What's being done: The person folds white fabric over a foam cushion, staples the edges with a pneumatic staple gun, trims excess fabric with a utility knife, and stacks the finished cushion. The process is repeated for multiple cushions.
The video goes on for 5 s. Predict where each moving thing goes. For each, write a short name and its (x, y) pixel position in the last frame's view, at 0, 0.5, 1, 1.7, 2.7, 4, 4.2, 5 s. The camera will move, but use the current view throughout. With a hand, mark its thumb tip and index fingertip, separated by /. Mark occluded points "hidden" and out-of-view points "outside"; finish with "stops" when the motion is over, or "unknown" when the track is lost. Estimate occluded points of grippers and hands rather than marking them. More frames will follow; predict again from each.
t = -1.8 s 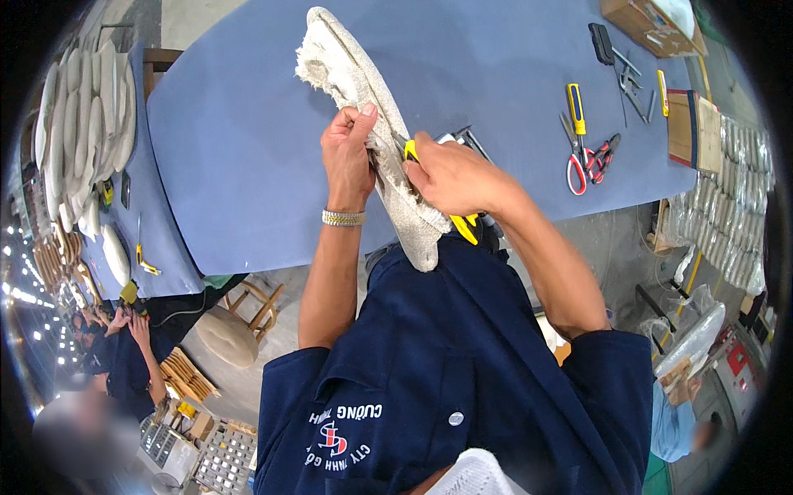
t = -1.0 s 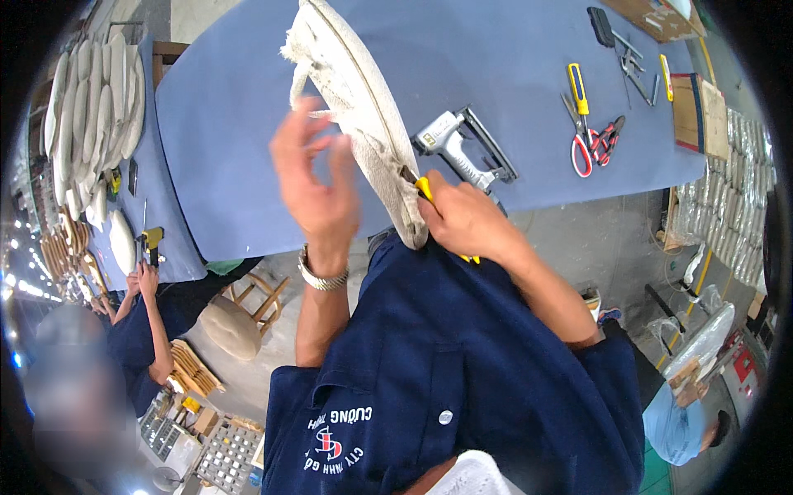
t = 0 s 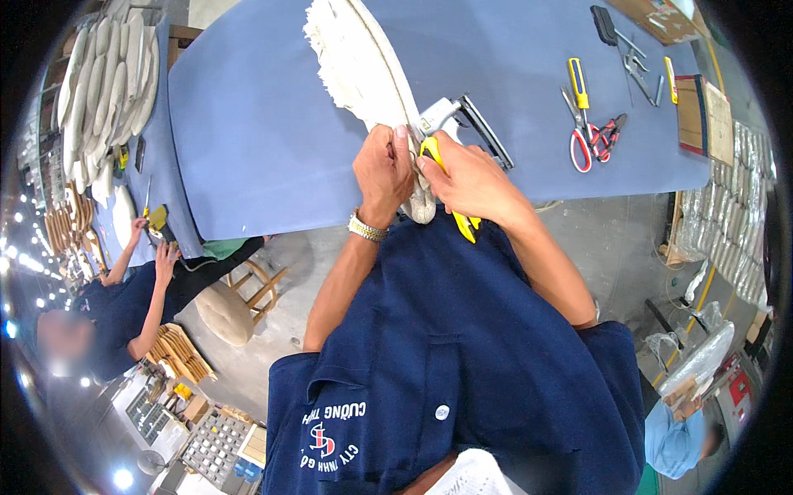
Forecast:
cream fabric-covered cushion: (372, 87) (377, 83) (379, 85) (387, 86) (339, 96) (318, 127) stops
yellow utility knife: (447, 187) (457, 190) (463, 209) (472, 227) (516, 126) (503, 112) stops
cream fabric scrap: hidden hidden hidden hidden (285, 163) (417, 279) (446, 258) hidden
left hand: (401, 128)/(392, 149) (406, 127)/(398, 148) (404, 127)/(401, 148) (396, 123)/(398, 148) (284, 160)/(299, 184) (405, 287)/(412, 279) (426, 274)/(438, 265) (466, 258)/(468, 235)
right hand: (422, 163)/(438, 161) (431, 166)/(449, 161) (437, 185)/(455, 180) (446, 211)/(463, 203) (513, 114)/(520, 105) (413, 266)/(396, 251) (451, 262)/(439, 243) (566, 213)/(569, 214)

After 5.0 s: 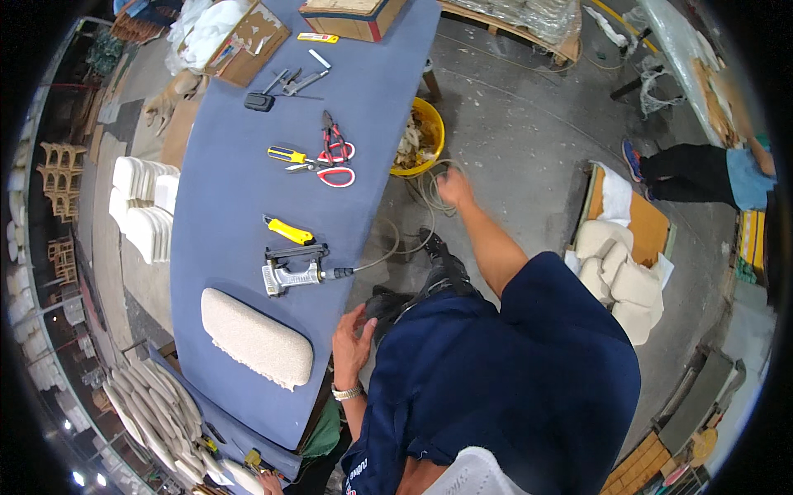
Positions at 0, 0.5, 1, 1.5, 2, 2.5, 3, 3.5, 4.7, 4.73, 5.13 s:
cream fabric-covered cushion: (255, 338) (255, 338) (255, 338) (255, 338) (255, 338) (255, 338) (251, 342) (215, 427) (219, 401) (221, 391) (217, 347)
left hand: (373, 322)/(362, 308) (391, 348)/(381, 345) (403, 336)/(393, 335) (380, 344)/(371, 340) (352, 376)/(352, 371) (337, 353)/(347, 345) (295, 372)/(301, 364) (245, 432)/(229, 424) (209, 405)/(202, 389) (223, 406)/(216, 388) (280, 345)/(271, 347)
right hand: (443, 183)/(449, 177) (439, 314)/(438, 315) (453, 292)/(453, 286) (435, 299)/(439, 292) (420, 315)/(425, 307) (380, 319)/(385, 311) (375, 326)/(380, 320) (374, 320)/(378, 314) (184, 397)/(181, 397) (181, 394)/(181, 393) (147, 351)/(157, 350)

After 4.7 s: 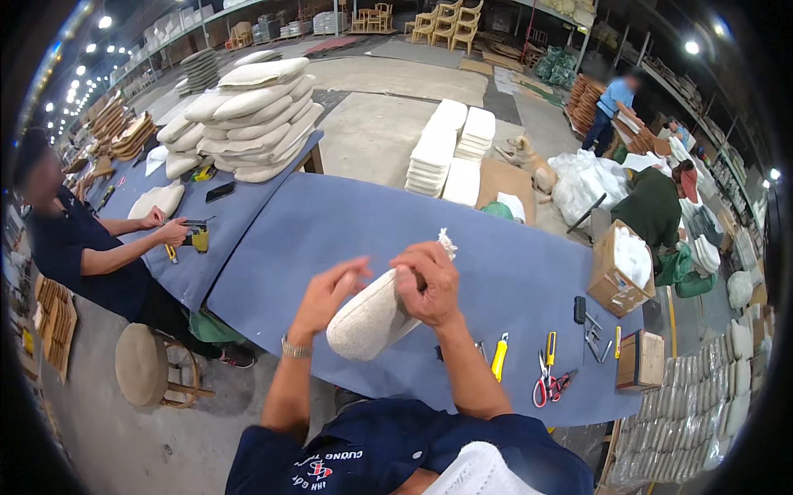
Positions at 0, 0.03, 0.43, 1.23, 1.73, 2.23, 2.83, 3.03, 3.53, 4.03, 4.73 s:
cream fabric-covered cushion: (382, 309) (384, 306) (408, 288) (381, 327) (438, 293) (394, 326) (371, 297) (372, 286) (382, 290) (422, 268) (329, 304)
left hand: (359, 281)/(364, 261) (350, 295)/(357, 276) (386, 345)/(374, 329) (338, 370)/(322, 346) (409, 338)/(391, 304) (350, 363)/(344, 329) (392, 294)/(383, 245) (431, 270)/(430, 232) (358, 298)/(350, 267) (433, 274)/(415, 238) (278, 323)/(262, 300)
right hand: (404, 269)/(399, 259) (407, 264)/(401, 258) (460, 225)/(446, 229) (450, 265)/(441, 272) (406, 298)/(401, 298) (469, 289)/(466, 290) (441, 275)/(425, 278) (448, 232)/(423, 228) (438, 222)/(415, 238) (465, 202)/(432, 209) (400, 294)/(381, 307)

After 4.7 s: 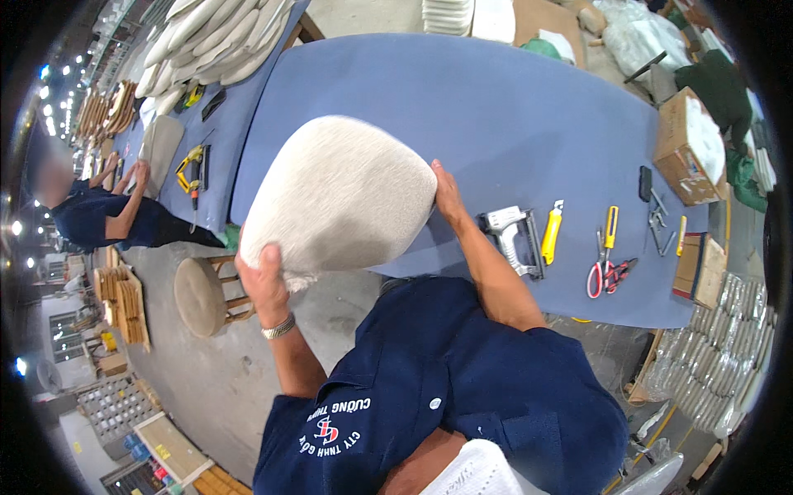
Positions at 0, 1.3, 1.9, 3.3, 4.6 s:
cream fabric-covered cushion: (339, 196) (434, 185) (444, 175) (440, 208) (401, 217)
yellow and blue screwdriver: (611, 230) (611, 230) (611, 230) (611, 230) (629, 225)
left hand: (273, 244)/(259, 217) (478, 194)/(461, 148) (427, 226)/(410, 184) (363, 241)/(359, 239) (477, 167)/(462, 161)
right hand: (433, 161)/(415, 176) (494, 108)/(483, 123) (495, 101)/(481, 117) (544, 162)/(535, 145) (634, 224)/(646, 223)

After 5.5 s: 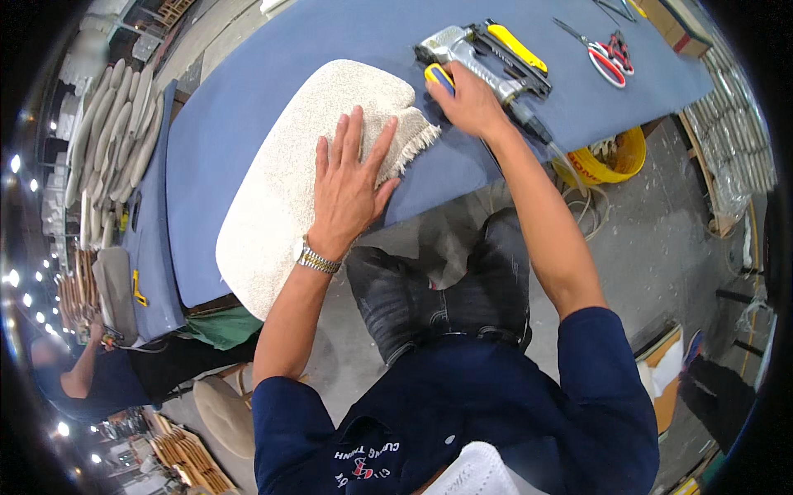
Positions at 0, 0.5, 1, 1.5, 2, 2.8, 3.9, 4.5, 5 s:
cream fabric-covered cushion: (315, 173) (301, 176) (301, 175) (304, 180) (302, 187) (309, 188) (308, 186) (277, 188) (276, 186)
yellow and blue screwdriver: (442, 82) (435, 79) (436, 81) (439, 83) (462, 47) (406, 54) (421, 48) (384, 200) (344, 233)
left hand: (395, 179)/(395, 120) (360, 115)/(374, 88) (381, 128)/(385, 97) (383, 97)/(389, 71) (388, 94)/(392, 76) (389, 95)/(394, 79) (264, 279)/(249, 260) (278, 283)/(253, 275) (290, 260)/(242, 253)
right hand: (429, 83)/(445, 79) (417, 80)/(428, 83) (418, 83)/(429, 83) (419, 85)/(430, 83) outside/(452, 10) outside/(391, 14) (389, 57)/(402, 51) (331, 210)/(335, 188) (304, 232)/(304, 220)

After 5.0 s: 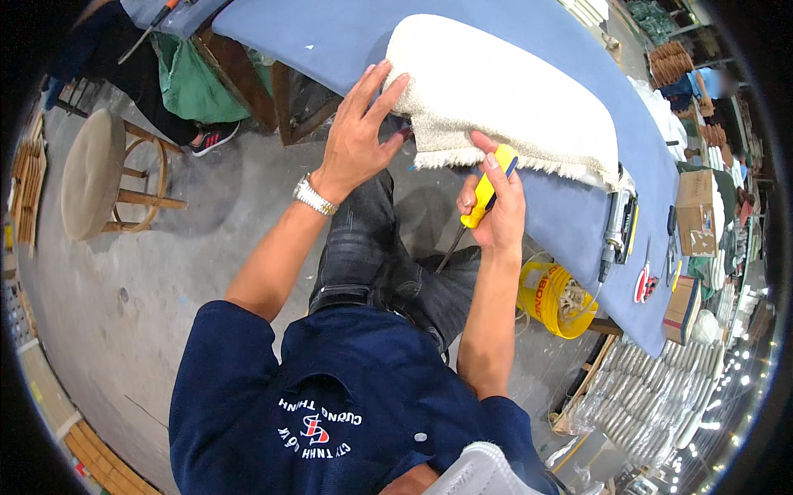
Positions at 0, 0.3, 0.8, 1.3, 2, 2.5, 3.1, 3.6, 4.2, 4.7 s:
cream fabric-covered cushion: (506, 101) (510, 99) (522, 110) (529, 74) (530, 65) (526, 96) (503, 115) (510, 124) (474, 113) (485, 108)
yellow and blue screwdriver: (488, 188) (506, 147) (505, 120) outside outside outside outside outside (676, 207) (647, 236)
left hand: (403, 133)/(406, 78) (430, 128)/(426, 90) (419, 97)/(432, 73) (431, 18)/(403, 18) outside (374, 18)/(367, 19) (364, 54)/(358, 41) (362, 56)/(357, 43) (332, 48)/(348, 28) (304, 44)/(318, 50)
right hand: (488, 155)/(474, 138) (495, 106)/(482, 87) (473, 105)/(478, 84) outside outside outside outside outside (664, 184)/(672, 191) (581, 130)/(583, 128)

